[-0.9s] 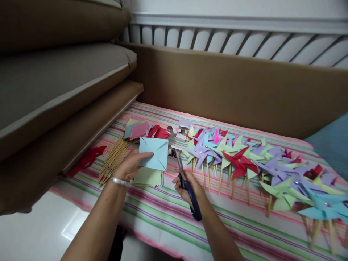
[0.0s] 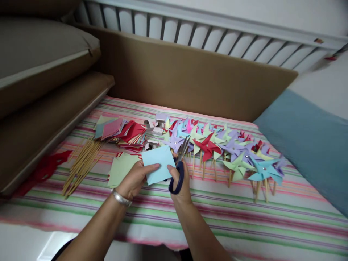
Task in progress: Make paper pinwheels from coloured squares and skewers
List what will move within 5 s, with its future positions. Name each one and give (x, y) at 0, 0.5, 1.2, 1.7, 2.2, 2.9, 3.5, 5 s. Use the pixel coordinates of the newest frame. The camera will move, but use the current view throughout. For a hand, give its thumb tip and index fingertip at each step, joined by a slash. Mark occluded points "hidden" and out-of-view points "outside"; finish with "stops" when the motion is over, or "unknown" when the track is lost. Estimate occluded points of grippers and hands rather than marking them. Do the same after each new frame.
scissors with navy handles: (179, 167) (159, 180) (149, 189) (148, 189) (153, 191) (165, 178) (158, 177) (155, 179)
light blue paper square: (159, 164) (129, 154) (121, 157) (120, 157) (114, 153) (125, 171) stops
left hand: (159, 164)/(161, 158) (132, 154)/(134, 152) (124, 157)/(128, 151) (124, 157)/(129, 152) (121, 153)/(123, 150) unknown
right hand: (169, 165)/(173, 155) (152, 179)/(149, 169) (138, 194)/(136, 183) (138, 194)/(136, 182) (143, 194)/(142, 184) (158, 180)/(155, 167) (153, 182)/(149, 171) (151, 187)/(146, 170)

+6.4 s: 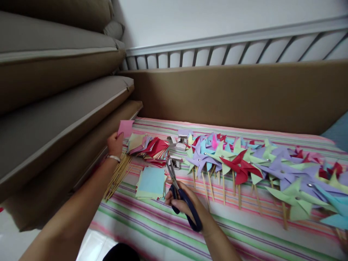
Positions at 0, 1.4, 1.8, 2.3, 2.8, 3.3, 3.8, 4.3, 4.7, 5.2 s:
scissors with navy handles: (178, 193) (180, 194) (175, 199) (175, 199) (176, 198) (175, 199) (193, 187) (202, 183) (203, 182) (180, 198)
pink paper square: (126, 129) (156, 159) (154, 159) (155, 160) (156, 160) (155, 160) (154, 164) (179, 178) (181, 174) (155, 162)
left hand: (126, 135)/(127, 138) (158, 162)/(158, 160) (156, 161)/(157, 160) (157, 161)/(157, 160) (158, 162)/(158, 162) (158, 162)/(158, 161) (154, 164)/(155, 160) (176, 180)/(180, 178) (181, 177)/(182, 175) (158, 165)/(159, 165)
right hand: (173, 200)/(169, 182) (173, 192)/(172, 182) (167, 196)/(166, 191) (166, 197)/(165, 189) (165, 197)/(165, 188) (164, 197)/(165, 187) (180, 189)/(185, 173) (190, 182)/(196, 171) (193, 179)/(200, 170) (172, 198)/(170, 189)

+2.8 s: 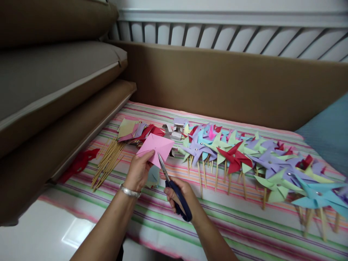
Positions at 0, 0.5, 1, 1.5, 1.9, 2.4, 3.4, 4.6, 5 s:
scissors with navy handles: (172, 187) (171, 188) (190, 176) (199, 172) (200, 171) (177, 188) (173, 190) (200, 175) (194, 177)
pink paper square: (156, 149) (155, 149) (154, 153) (177, 169) (178, 163) (152, 150) (153, 151) (160, 167) (174, 184)
left hand: (155, 151)/(155, 150) (155, 151)/(155, 150) (151, 153)/(151, 149) (175, 169)/(178, 167) (179, 167)/(179, 164) (155, 154)/(155, 154) (152, 154)/(152, 155) (159, 168)/(161, 166) (171, 182)/(173, 183)
right hand: (162, 187)/(160, 177) (160, 187)/(160, 176) (178, 178)/(182, 162) (188, 172)/(193, 160) (190, 168)/(197, 159) (170, 188)/(167, 178) (165, 191)/(161, 182) (189, 174)/(192, 160) (184, 180)/(185, 164)

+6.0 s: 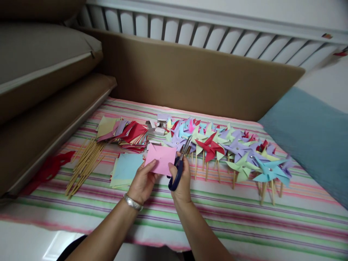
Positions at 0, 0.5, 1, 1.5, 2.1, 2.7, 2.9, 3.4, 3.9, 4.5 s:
scissors with navy handles: (179, 165) (173, 167) (157, 182) (155, 182) (155, 182) (159, 180) (175, 171) (178, 166) (177, 166) (160, 182)
pink paper square: (160, 159) (145, 152) (133, 148) (134, 148) (133, 148) (127, 146) (134, 151) (157, 169) (155, 158) (131, 151)
left hand: (158, 161)/(158, 158) (146, 154)/(146, 152) (136, 149)/(135, 147) (136, 149)/(135, 147) (136, 149)/(135, 147) (130, 148)/(129, 145) (135, 152)/(136, 150) (154, 166)/(157, 164) (157, 160)/(157, 156) (135, 154)/(137, 151)
right hand: (170, 162)/(177, 153) (162, 167)/(167, 155) (148, 182)/(147, 178) (145, 184)/(145, 178) (144, 184)/(145, 178) (151, 183)/(150, 174) (163, 172)/(167, 156) (168, 168)/(171, 155) (168, 165)/(174, 155) (152, 183)/(150, 178)

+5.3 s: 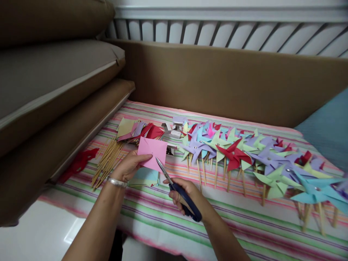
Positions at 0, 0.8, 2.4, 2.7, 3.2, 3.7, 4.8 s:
scissors with navy handles: (176, 188) (175, 188) (178, 183) (177, 183) (173, 184) (173, 182) (193, 170)
pink paper square: (152, 154) (151, 153) (140, 171) (144, 172) stops
pale yellow paper square: (126, 128) (126, 128) (126, 128) (126, 128) (123, 123) (120, 118) (172, 163)
left hand: (154, 156)/(155, 154) (153, 156)/(155, 154) (142, 171)/(142, 164) (121, 153)/(121, 150) unknown
right hand: (166, 191)/(163, 182) (165, 191)/(163, 181) (170, 187)/(169, 174) (169, 188)/(167, 175) (168, 187)/(165, 177) (166, 186)/(165, 174) (183, 168)/(189, 159)

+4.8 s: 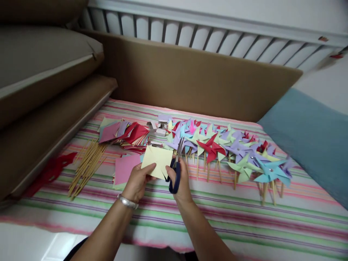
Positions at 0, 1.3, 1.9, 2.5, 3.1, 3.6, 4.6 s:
scissors with navy handles: (176, 166) (155, 184) (155, 183) (156, 185) (173, 169) (178, 167) (158, 185)
pale yellow paper square: (157, 161) (134, 149) (134, 149) (127, 146) (152, 172) (157, 160) (133, 153)
left hand: (156, 163)/(156, 161) (135, 151)/(136, 149) (134, 151)/(136, 148) (129, 149)/(129, 146) (150, 171)/(152, 171) (159, 165)/(160, 159) (135, 156)/(138, 152)
right hand: (167, 165)/(172, 156) (146, 187)/(146, 178) (146, 186)/(145, 178) (149, 189)/(147, 179) (164, 172)/(169, 157) (169, 166)/(175, 156) (150, 188)/(148, 180)

